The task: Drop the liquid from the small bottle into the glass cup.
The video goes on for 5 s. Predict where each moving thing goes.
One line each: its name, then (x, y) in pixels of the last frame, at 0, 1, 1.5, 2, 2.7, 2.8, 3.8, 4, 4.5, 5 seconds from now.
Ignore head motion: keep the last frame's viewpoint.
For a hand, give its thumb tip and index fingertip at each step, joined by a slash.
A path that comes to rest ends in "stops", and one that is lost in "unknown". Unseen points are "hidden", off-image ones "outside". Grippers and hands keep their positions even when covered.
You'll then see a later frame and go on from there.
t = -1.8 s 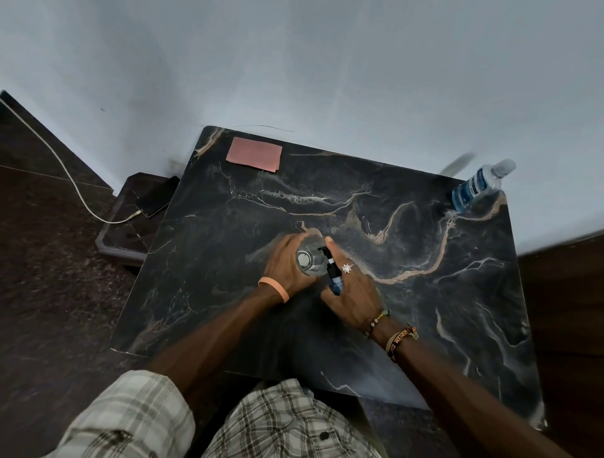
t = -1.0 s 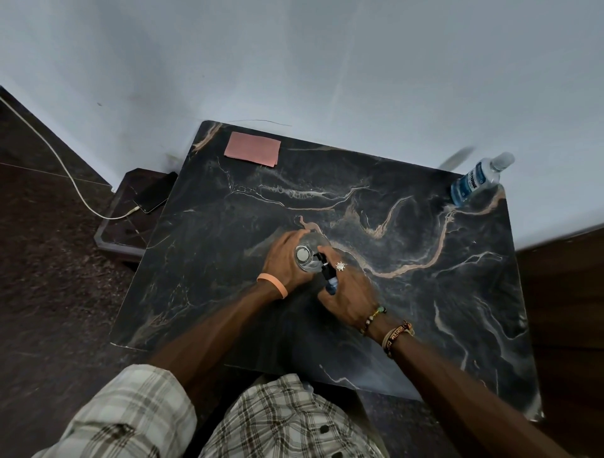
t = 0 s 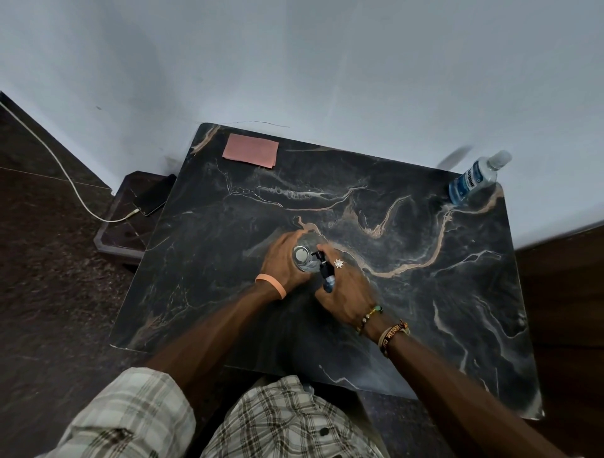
clear drinking glass: (308, 252) (305, 250) (301, 246) (306, 245) (307, 238) (309, 237) (346, 209) (367, 196) (392, 169) (389, 162)
small blue pump bottle: (327, 272) (334, 267) (352, 283) (347, 287) stops
left hand: (321, 268)/(308, 235) (318, 264)/(307, 232) (310, 270)/(293, 231) (315, 266)/(308, 226) (317, 260)/(297, 218) (317, 259)/(300, 217) (353, 233)/(344, 190) (372, 218)/(366, 176) (393, 191)/(389, 154) (391, 181)/(384, 145)
right hand: (318, 286)/(319, 241) (319, 283)/(331, 236) (329, 291)/(345, 257) (365, 248)/(375, 227) (346, 241)/(338, 225) (345, 241)/(336, 222) (340, 230)/(354, 197) (360, 210)/(375, 186) (383, 184)/(400, 161) (381, 177)/(396, 156)

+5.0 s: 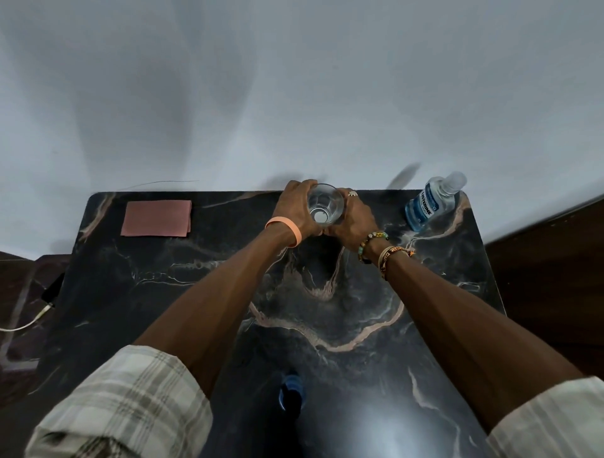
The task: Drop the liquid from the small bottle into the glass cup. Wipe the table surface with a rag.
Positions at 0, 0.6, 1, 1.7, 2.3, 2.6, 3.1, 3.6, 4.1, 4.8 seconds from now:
left hand: (330, 231)/(313, 185) (323, 231)/(309, 186) (307, 235)/(296, 182) (269, 277)/(276, 259) (260, 402)/(279, 358) (270, 432)/(281, 375) (295, 421)/(294, 393) (299, 416)/(285, 400) (295, 414)/(286, 388) (296, 415)/(291, 387)
right hand: (315, 228)/(330, 196) (312, 230)/(328, 198) (328, 237)/(348, 191) (341, 283)/(337, 252) (313, 418)/(307, 356) (301, 441)/(305, 372) (296, 425)/(304, 380) (285, 420)/(297, 386) (291, 411)/(299, 391) (291, 416)/(299, 379)

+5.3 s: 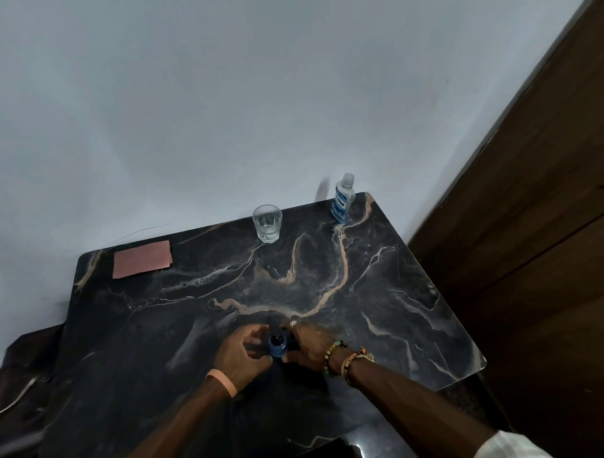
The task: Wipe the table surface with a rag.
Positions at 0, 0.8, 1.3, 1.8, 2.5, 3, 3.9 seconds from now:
small blue pump bottle: (277, 343) (262, 307) (236, 252) (221, 231) stops
folded pink rag: (142, 259) (142, 259) (142, 259) (142, 259) (142, 259) (143, 257) (162, 248)
left hand: (272, 361)/(266, 327) (266, 327)/(259, 305) (239, 264)/(234, 254) (223, 240)/(219, 232) (198, 251)/(196, 236) (138, 267)/(117, 267) (154, 257)/(151, 258)
right hand: (283, 355)/(281, 325) (263, 316)/(259, 304) (238, 259)/(235, 251) (221, 237)/(220, 228) (217, 249)/(228, 237) (167, 258)/(166, 250) (133, 253)/(157, 260)

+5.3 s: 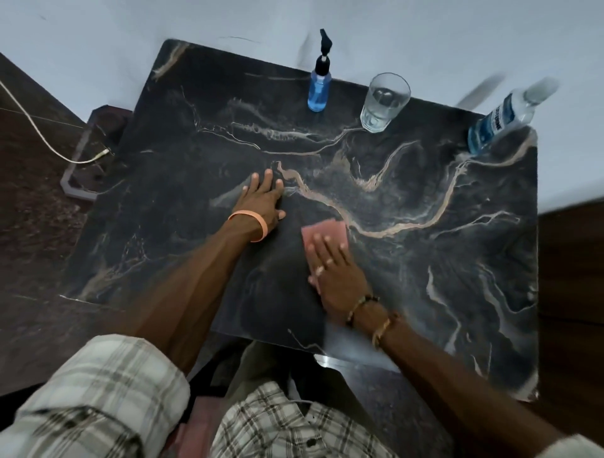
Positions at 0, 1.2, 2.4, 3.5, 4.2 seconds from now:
folded pink rag: (326, 244) (282, 252) (369, 239) (350, 202) (342, 180)
left hand: (280, 211)/(277, 178) (260, 189)/(263, 173) (271, 210)/(252, 173) (259, 177)/(248, 167) (255, 199)/(251, 171)
right hand: (311, 276)/(313, 246) (269, 293)/(270, 255) (344, 259)/(363, 239) (332, 218)/(343, 195) (341, 194)/(344, 174)

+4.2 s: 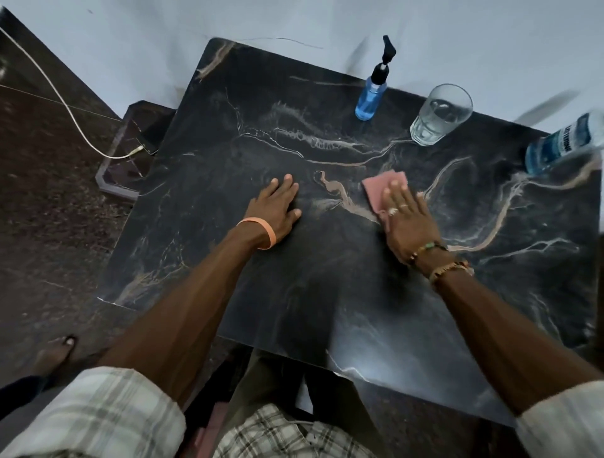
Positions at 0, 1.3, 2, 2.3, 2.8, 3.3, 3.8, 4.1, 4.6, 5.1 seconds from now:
folded pink rag: (388, 195) (420, 257) (411, 261) (353, 271) (384, 253) (411, 253) (439, 227) (484, 241) (600, 313) outside
left hand: (296, 210)/(293, 180) (298, 218)/(293, 181) (298, 220)/(293, 182) (299, 219)/(294, 183) (349, 207)/(350, 234) (415, 201)/(395, 248) (418, 211)/(418, 201) (463, 219)/(464, 204) (582, 275)/(601, 261) (593, 302)/outside
right hand: (386, 211)/(390, 189) (390, 274)/(407, 252) (386, 282)/(398, 256) (346, 278)/(341, 258) (412, 239)/(385, 242) (431, 275)/(414, 249) (465, 265)/(479, 235) (535, 264)/(527, 259) outside outside

